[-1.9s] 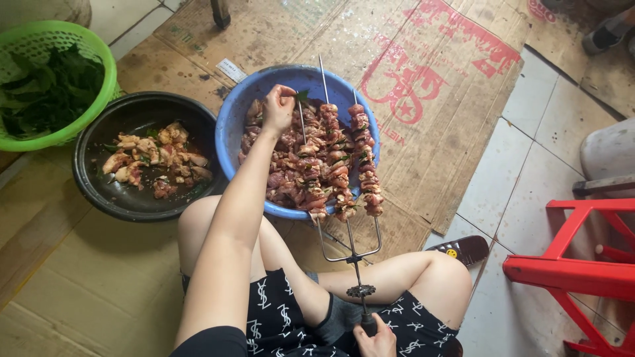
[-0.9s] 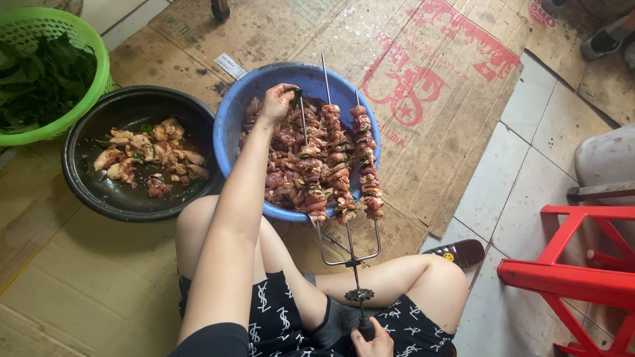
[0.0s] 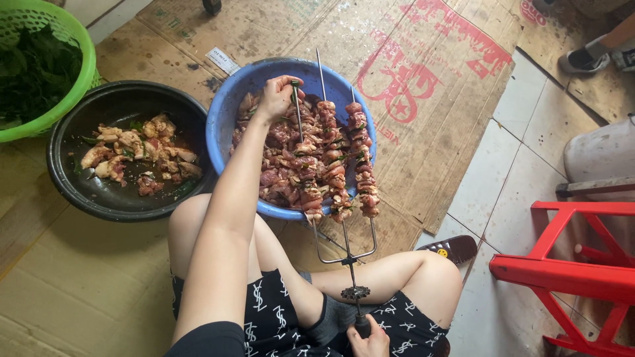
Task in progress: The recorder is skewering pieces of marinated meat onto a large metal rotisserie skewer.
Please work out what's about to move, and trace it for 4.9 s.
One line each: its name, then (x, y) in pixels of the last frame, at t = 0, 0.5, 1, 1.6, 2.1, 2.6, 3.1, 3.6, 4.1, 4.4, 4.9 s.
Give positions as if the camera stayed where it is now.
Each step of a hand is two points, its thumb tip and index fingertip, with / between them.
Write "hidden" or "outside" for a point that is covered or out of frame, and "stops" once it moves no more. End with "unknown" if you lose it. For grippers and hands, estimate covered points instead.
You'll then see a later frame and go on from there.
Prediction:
green leaf: (295, 84) (298, 103) (296, 103) (290, 107) (293, 114) (296, 113) (292, 117) (296, 127) stops
pale fatty piece of marinated meat: hidden hidden (290, 84) (291, 96) (290, 104) (298, 99) (292, 103) (295, 113) (295, 109) (296, 114) (294, 116)
piece of marinated meat: hidden hidden hidden hidden hidden hidden hidden (279, 124) (284, 85) (293, 97) hidden
left hand: (293, 84)/(302, 84) (292, 95)/(297, 82) (291, 83)/(295, 79) (287, 99)/(297, 100) (286, 102)/(287, 105) (293, 87)/(296, 84) (290, 95)/(298, 95) (285, 103)/(290, 118) (290, 86)/(295, 84) (289, 96)/(299, 98) (258, 137)/(256, 134)

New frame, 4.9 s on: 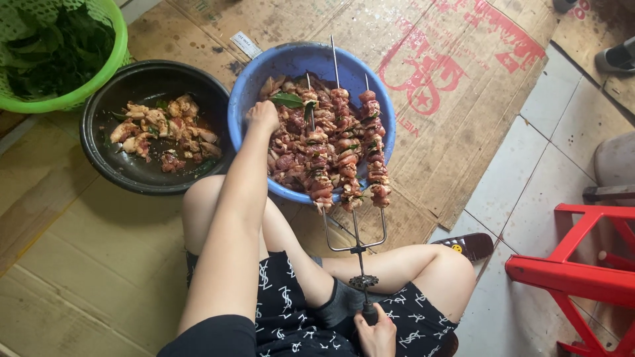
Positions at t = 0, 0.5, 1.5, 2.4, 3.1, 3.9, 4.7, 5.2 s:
piece of marinated meat: hidden (290, 82) (306, 76) (309, 86) (306, 85) (306, 94) (309, 91) hidden
left hand: (272, 119)/(270, 115) (295, 79)/(298, 79) (307, 75)/(314, 76) (292, 99)/(286, 102) (302, 73)/(307, 67) (271, 93)/(269, 94) (288, 108)/(289, 112) (292, 76)/(299, 67)

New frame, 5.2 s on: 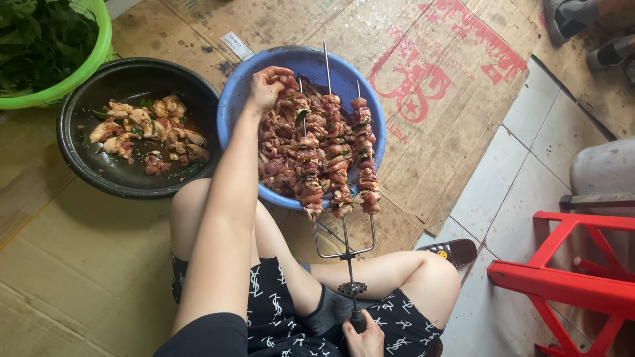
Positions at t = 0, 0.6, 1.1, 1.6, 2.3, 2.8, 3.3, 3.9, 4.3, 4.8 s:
three-pronged metal rotisserie skewer with meat: (340, 188) (341, 187) (337, 186) (338, 187) (341, 188) (343, 190) (341, 191) (338, 187) (356, 162) (377, 125)
reddish piece of marinated meat: (287, 82) (291, 78) (283, 72) (286, 67) (302, 75) (303, 95) (299, 78) (302, 85) hidden hidden
left hand: (285, 82)/(291, 73) (297, 84)/(295, 81) (289, 76)/(291, 71) (286, 64)/(291, 62) (297, 77)/(309, 75) (294, 82)/(293, 94) (299, 81)/(307, 75) (293, 71)/(299, 72) (321, 61)/(337, 75) outside
right hand: (347, 319)/(353, 315) (349, 318)/(354, 314) (346, 318)/(354, 310) (345, 315)/(351, 309) (348, 318)/(351, 311) (348, 319)/(355, 308) (350, 320)/(356, 312) (347, 315)/(354, 307) (349, 296)/(360, 293) (359, 255)/(365, 255)

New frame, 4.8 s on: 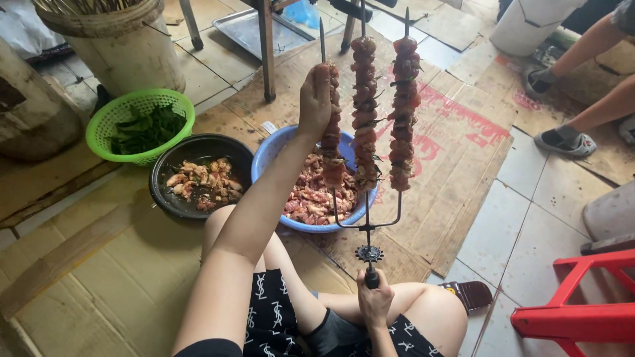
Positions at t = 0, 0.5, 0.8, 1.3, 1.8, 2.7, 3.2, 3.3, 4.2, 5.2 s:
three-pronged metal rotisserie skewer with meat: (366, 167) (372, 160) (387, 178) (381, 233) (348, 237) (346, 241) (350, 238) (348, 239) (352, 245) (348, 236)
pink strip of marinated meat: hidden hidden hidden hidden (297, 209) (310, 150) (317, 152) (315, 162) (317, 155) (315, 168)
left hand: (321, 69)/(336, 76) (333, 126)/(350, 140) (323, 161)/(321, 159) (298, 211)/(300, 205) (300, 213)/(300, 207) (311, 150)/(316, 149) (316, 151)/(319, 148) (308, 147)/(311, 144) (313, 151)/(321, 150) (303, 169)/(305, 168)
right hand: (362, 270)/(368, 274) (366, 272)/(373, 274) (382, 295)/(390, 296) (375, 354)/(384, 353) outside outside outside outside outside outside

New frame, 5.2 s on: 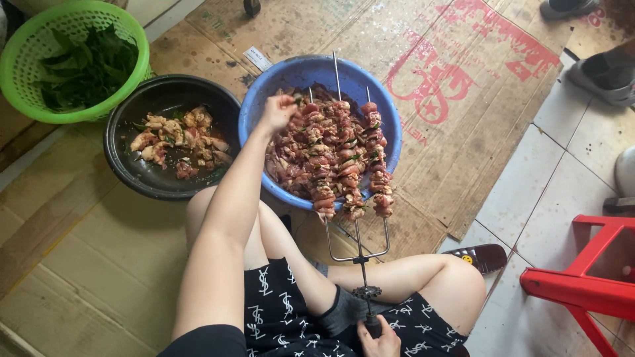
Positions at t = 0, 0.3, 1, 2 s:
three-pronged metal rotisserie skewer with meat: (351, 192) (353, 194) (354, 192) (381, 172)
left hand: (295, 112)/(298, 110) (300, 90)/(311, 89) (310, 98)/(317, 97) (292, 70)/(292, 72)
right hand: (360, 323)/(367, 318) (360, 324)/(369, 320) (361, 325)/(368, 322) (373, 319)/(382, 317)

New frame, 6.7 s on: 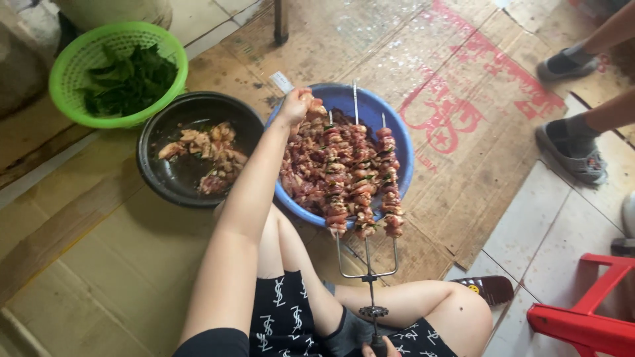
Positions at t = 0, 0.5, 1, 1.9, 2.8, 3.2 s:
three-pronged metal rotisserie skewer with meat: hidden hidden (361, 214) (395, 166) (424, 129) (425, 129)
light orange piece of marinated meat: (314, 105) (326, 108) (331, 105) (367, 43) hidden hidden
left hand: (312, 100)/(312, 91) (326, 105)/(328, 96) (330, 104)/(337, 101) (348, 30)/(382, 38) (414, 87)/(431, 86) (397, 131)/(402, 135)

